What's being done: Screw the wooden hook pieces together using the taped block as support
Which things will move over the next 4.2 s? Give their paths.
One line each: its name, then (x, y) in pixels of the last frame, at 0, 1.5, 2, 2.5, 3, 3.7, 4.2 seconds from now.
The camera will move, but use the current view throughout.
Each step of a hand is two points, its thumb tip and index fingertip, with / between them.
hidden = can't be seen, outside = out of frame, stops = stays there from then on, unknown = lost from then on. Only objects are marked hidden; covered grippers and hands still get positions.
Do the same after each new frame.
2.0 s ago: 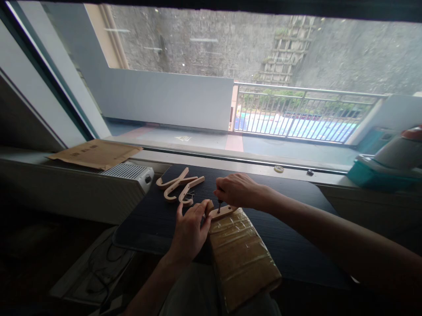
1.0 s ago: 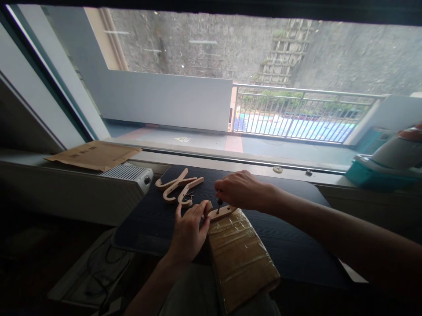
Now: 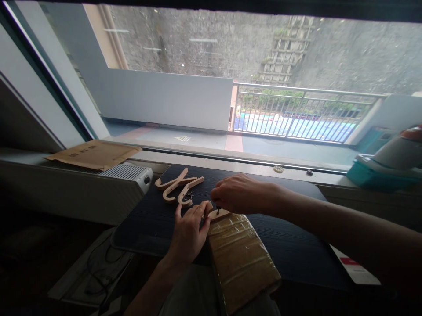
right hand: (218, 202)/(222, 206) (217, 192)/(222, 195) (220, 194)/(222, 197) (224, 200)/(222, 203) (217, 193)/(220, 196) (217, 196)/(217, 202) (213, 193)/(221, 195)

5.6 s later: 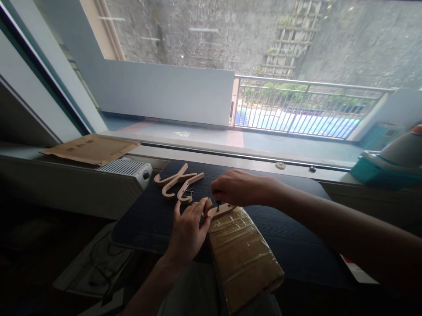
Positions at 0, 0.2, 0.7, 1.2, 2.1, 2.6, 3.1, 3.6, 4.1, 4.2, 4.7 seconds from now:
right hand: (219, 196)/(221, 200) (216, 189)/(221, 192) (223, 201)/(220, 205) (217, 189)/(221, 191) (214, 188)/(221, 192) (220, 196)/(218, 201) (214, 189)/(217, 191) (218, 193)/(222, 195) (223, 196)/(220, 197) (223, 196)/(220, 200) (217, 188)/(226, 188)

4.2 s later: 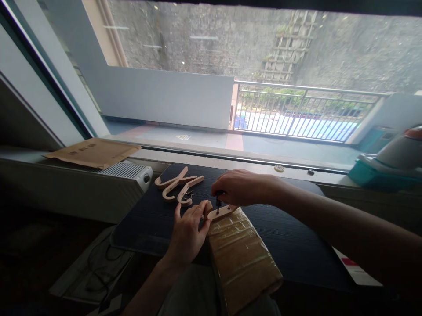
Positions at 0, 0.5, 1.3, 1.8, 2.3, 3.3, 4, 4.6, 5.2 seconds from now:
black-handled screwdriver: (218, 198) (220, 197) (218, 196) (220, 198) (261, 217) (283, 203) (262, 247) (248, 248) (242, 243)
wooden hook piece with screws: (222, 212) (222, 211) (223, 210) (223, 211) (222, 213) (229, 195) (228, 223) (227, 222) (230, 221)
tape-wrapped brown block: (243, 255) (243, 255) (243, 255) (243, 255) (243, 255) (259, 225) (246, 204) (244, 205) (243, 201)
left hand: (207, 217)/(209, 202) (207, 218)/(209, 203) (207, 217)/(209, 203) (207, 217)/(209, 202) (210, 229)/(207, 219) (225, 203)/(224, 187) (227, 221)/(223, 202) (228, 216)/(223, 204) (233, 215)/(223, 205)
right hand: (222, 198)/(219, 201) (216, 189)/(225, 190) (212, 190)/(219, 190) (222, 196)/(221, 198) (266, 213)/(258, 212) (298, 213)/(293, 206) (271, 263)/(264, 244) (256, 261)/(249, 244) (251, 252)/(241, 243)

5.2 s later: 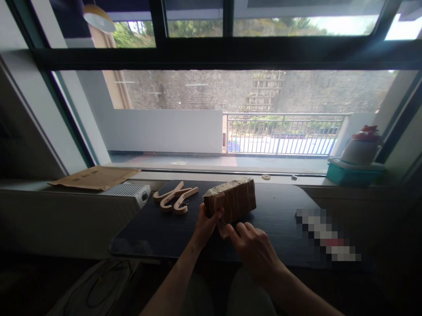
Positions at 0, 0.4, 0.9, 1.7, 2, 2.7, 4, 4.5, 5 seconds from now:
right hand: (236, 235)/(228, 229) (232, 233)/(228, 226) (235, 237)/(227, 232) (234, 236)/(228, 235) (238, 227)/(234, 223) (237, 227)/(235, 222) (235, 232)/(231, 232) (242, 231)/(236, 228) (238, 229)/(236, 228)

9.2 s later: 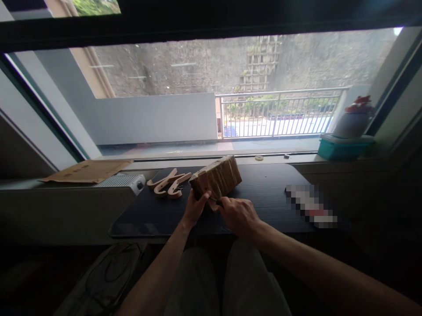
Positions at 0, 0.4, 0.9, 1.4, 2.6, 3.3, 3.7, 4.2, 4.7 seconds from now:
right hand: (223, 207)/(222, 207) (223, 205)/(224, 201) (223, 204)/(225, 206) (224, 204)/(218, 202) (223, 207)/(225, 209) (222, 204)/(215, 200) (221, 202)/(226, 203) (223, 206)/(218, 205) (227, 206)/(221, 200)

